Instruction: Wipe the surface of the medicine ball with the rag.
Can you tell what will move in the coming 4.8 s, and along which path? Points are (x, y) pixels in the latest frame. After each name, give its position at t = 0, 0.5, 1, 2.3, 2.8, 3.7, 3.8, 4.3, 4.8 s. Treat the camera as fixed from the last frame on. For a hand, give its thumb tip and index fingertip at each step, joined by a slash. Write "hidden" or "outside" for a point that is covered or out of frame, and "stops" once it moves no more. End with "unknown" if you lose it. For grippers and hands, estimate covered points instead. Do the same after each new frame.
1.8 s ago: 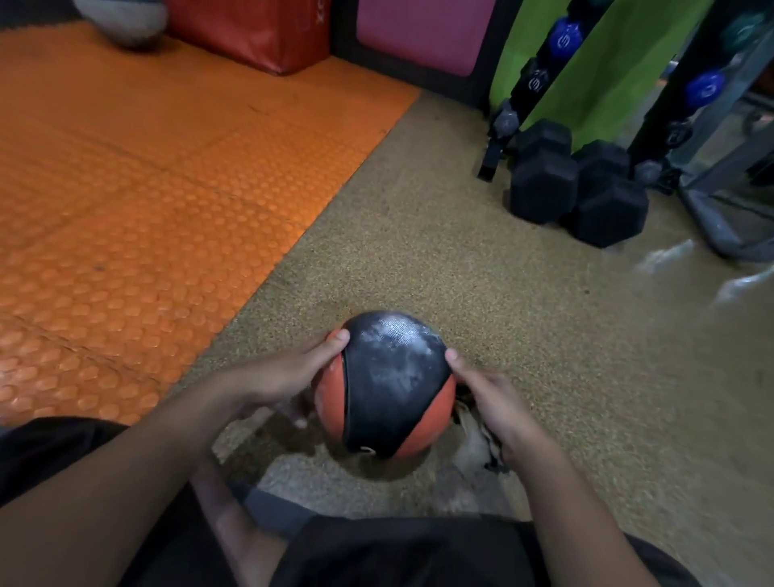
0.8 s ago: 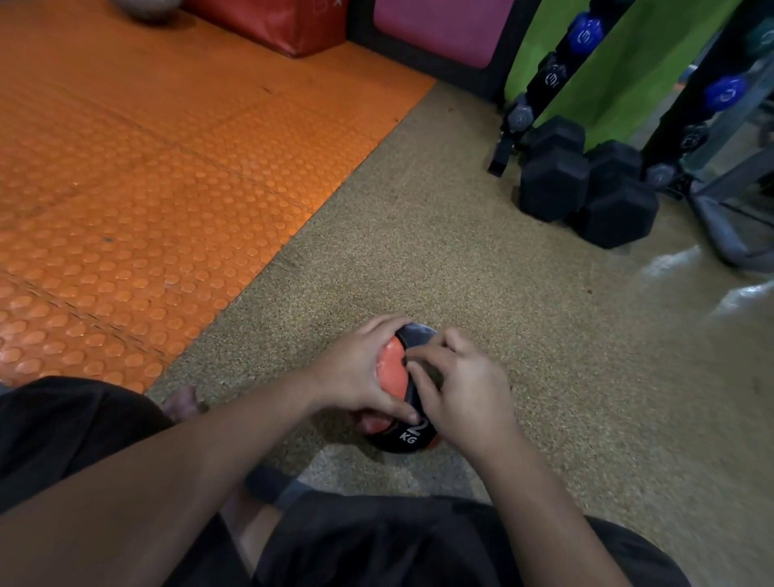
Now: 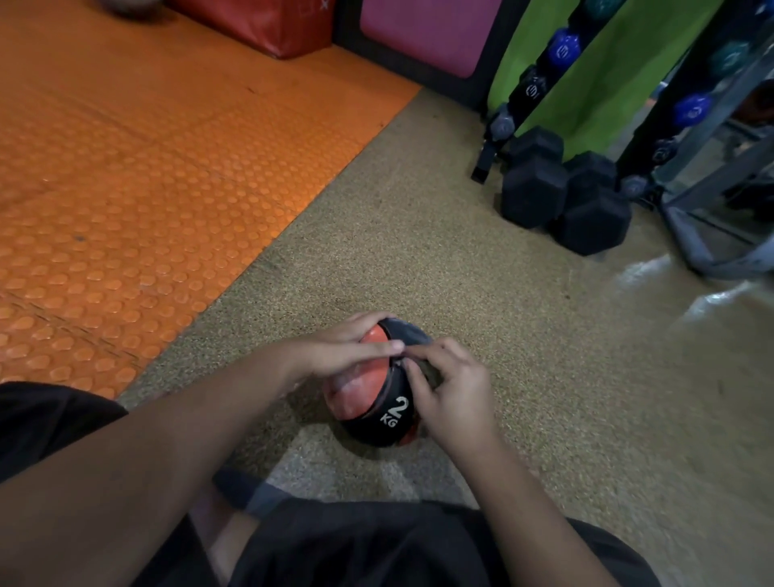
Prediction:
orange and black medicine ball: (381, 382) (399, 377) (403, 373) (360, 386) (356, 389) (345, 393) (345, 391) (344, 392) (343, 399)
grey-green rag: hidden hidden hidden (440, 463) (417, 403) (405, 383) (373, 410) (371, 399) (410, 383)
left hand: (406, 352)/(400, 315) (449, 323)/(430, 320) (452, 317)/(434, 322) (365, 390)/(358, 318) (383, 373)/(373, 306) (394, 337)/(382, 326) (391, 336)/(384, 326) (389, 337)/(385, 325) (389, 348)/(388, 331)
right hand: (409, 360)/(405, 350) (431, 355)/(426, 346) (429, 358)/(426, 352) (409, 396)/(407, 384) (406, 390)/(410, 375) (394, 367)/(391, 360) (358, 399)/(358, 384) (366, 396)/(357, 382) (401, 369)/(397, 359)

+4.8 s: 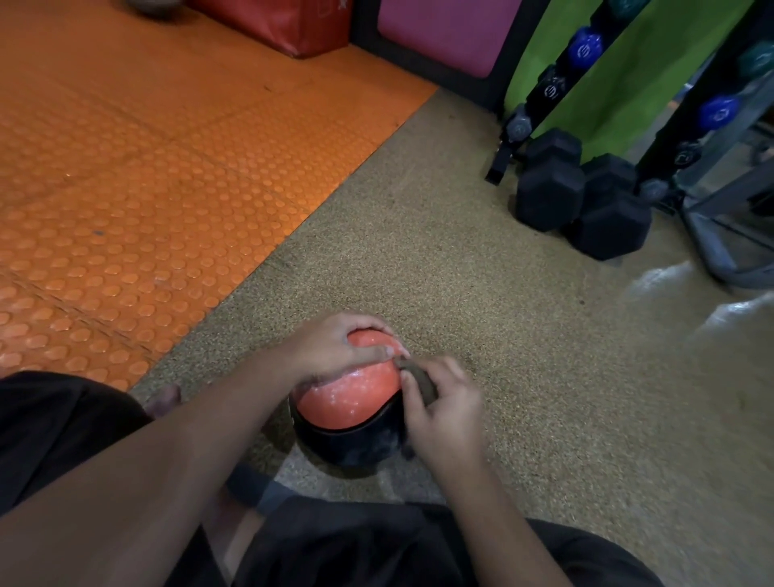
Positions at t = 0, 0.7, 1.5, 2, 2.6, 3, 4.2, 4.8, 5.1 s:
orange and black medicine ball: (351, 398) (354, 395) (367, 384) (371, 383) (375, 383) (374, 380) (373, 377) (378, 376) (379, 371)
grey-green rag: (418, 385) (422, 375) (419, 372) (375, 414) (470, 370) (521, 382) (422, 348) (405, 376) (429, 354)
left hand: (398, 349)/(398, 332) (395, 343)/(394, 329) (405, 319)/(388, 317) (404, 320)/(387, 319) (404, 310)/(405, 301) (410, 319)/(403, 315) (409, 316)/(404, 314) (409, 309)/(402, 314) (395, 304)/(392, 314)
right hand: (410, 370)/(406, 360) (417, 360)/(414, 348) (414, 360)/(412, 349) (368, 404)/(365, 393) (478, 361)/(510, 340) (542, 349)/(537, 354) (429, 372)/(429, 328) (403, 406)/(414, 359) (437, 376)/(442, 337)

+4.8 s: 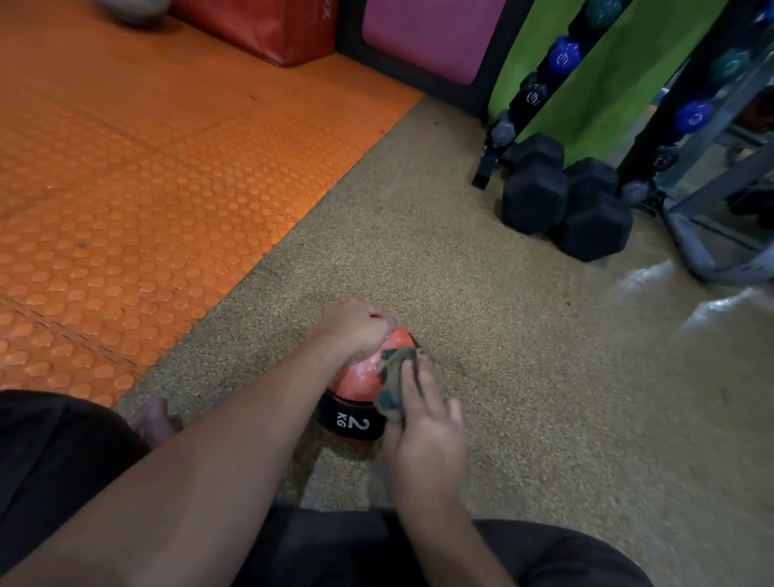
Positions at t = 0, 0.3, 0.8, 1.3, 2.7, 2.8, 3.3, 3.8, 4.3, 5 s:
orange and black medicine ball: (368, 384) (369, 379) (371, 379) (378, 382) stops
grey-green rag: (394, 382) (418, 360) (399, 381) (387, 411) (396, 397) (415, 373) (441, 344) (434, 360) (428, 352) (407, 405)
left hand: (397, 316)/(390, 320) (383, 311)/(380, 321) (392, 313)/(383, 324) (384, 314)/(373, 323) (397, 312)/(401, 315) (398, 315)/(401, 317) (398, 316)/(388, 309) (393, 310)/(385, 306) (396, 311)/(380, 312) (402, 311)/(372, 304)
right hand: (393, 413)/(403, 366) (426, 382)/(430, 343) (408, 407)/(412, 357) (385, 456)/(399, 394) (407, 437)/(401, 381) (429, 399)/(420, 352) (459, 368)/(447, 333) (446, 387)/(445, 349) (446, 377)/(441, 332) (419, 447)/(411, 391)

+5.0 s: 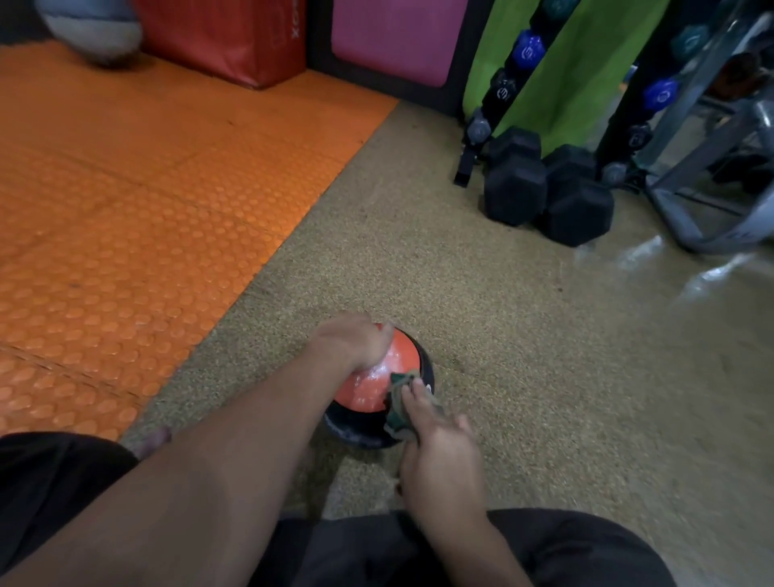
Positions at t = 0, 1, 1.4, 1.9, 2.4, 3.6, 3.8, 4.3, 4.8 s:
orange and black medicine ball: (379, 386) (349, 408) (359, 410) (369, 413) (371, 405) stops
grey-green rag: (404, 407) (402, 396) (393, 411) (400, 438) (414, 439) (391, 438) (416, 397) (385, 431) (397, 415)
left hand: (391, 316)/(362, 312) (367, 341)/(369, 343) (390, 335)/(380, 340) (403, 342)/(391, 345) (398, 336)/(381, 344) (388, 332)/(365, 345) (389, 332)/(374, 349) (382, 328)/(364, 337) (382, 333)/(364, 350)
right hand: (419, 447)/(406, 392) (398, 420)/(392, 371) (407, 438)/(386, 372) (415, 463)/(398, 393) (433, 439)/(412, 387) (409, 467)/(396, 396) (436, 422)/(437, 366) (396, 475)/(387, 399) (413, 434)/(401, 373)

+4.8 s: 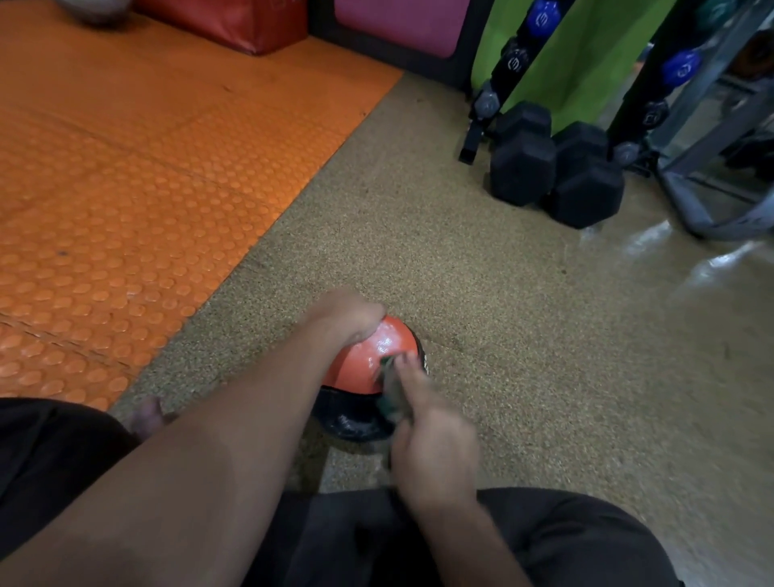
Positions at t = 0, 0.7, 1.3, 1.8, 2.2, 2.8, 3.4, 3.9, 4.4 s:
orange and black medicine ball: (369, 378) (365, 374) (374, 373) (377, 374) (380, 376) (372, 372) (345, 382) (345, 395) (341, 387)
grey-green rag: (393, 390) (376, 409) (411, 375) (373, 397) (396, 385) (422, 376) (411, 411) (365, 396) (341, 408)
left hand: (380, 307)/(361, 324) (372, 300)/(352, 314) (367, 306)/(351, 303) (369, 305)/(352, 305) (368, 312)/(360, 314) (392, 303)/(383, 312) (365, 299)/(360, 318) (389, 329)/(379, 324) (371, 316)/(361, 318)
right hand: (409, 409)/(398, 347) (381, 454)/(375, 374) (433, 397)/(432, 336) (381, 444)/(367, 369) (406, 415)/(399, 347) (431, 399)/(428, 349) (407, 373)/(403, 341) (363, 439)/(362, 363) (353, 444)/(333, 377)

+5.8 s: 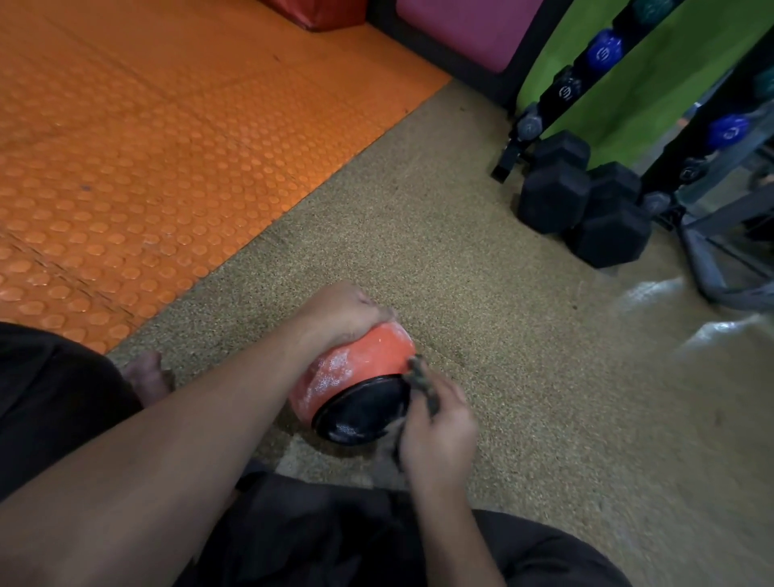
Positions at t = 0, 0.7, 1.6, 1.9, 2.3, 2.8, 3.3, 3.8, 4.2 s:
orange and black medicine ball: (353, 382) (351, 381) (352, 379) (354, 381) (353, 382) (361, 378) (377, 378) stops
grey-green rag: (414, 397) (351, 394) (353, 397) (382, 389) (387, 386) (358, 387) (401, 363) (364, 384) (358, 400)
left hand: (398, 310)/(381, 317) (393, 308)/(379, 314) (390, 307)/(375, 314) (395, 311)/(379, 320) (394, 312)/(375, 323) (401, 312)/(378, 321) (416, 317)/(391, 320) stops
right hand: (419, 389)/(412, 367) (352, 423)/(357, 358) (364, 429)/(357, 358) (384, 411)/(388, 354) (394, 406)/(396, 353) (358, 428)/(356, 360) (409, 395)/(406, 343) (350, 429)/(340, 378) (362, 437)/(348, 387)

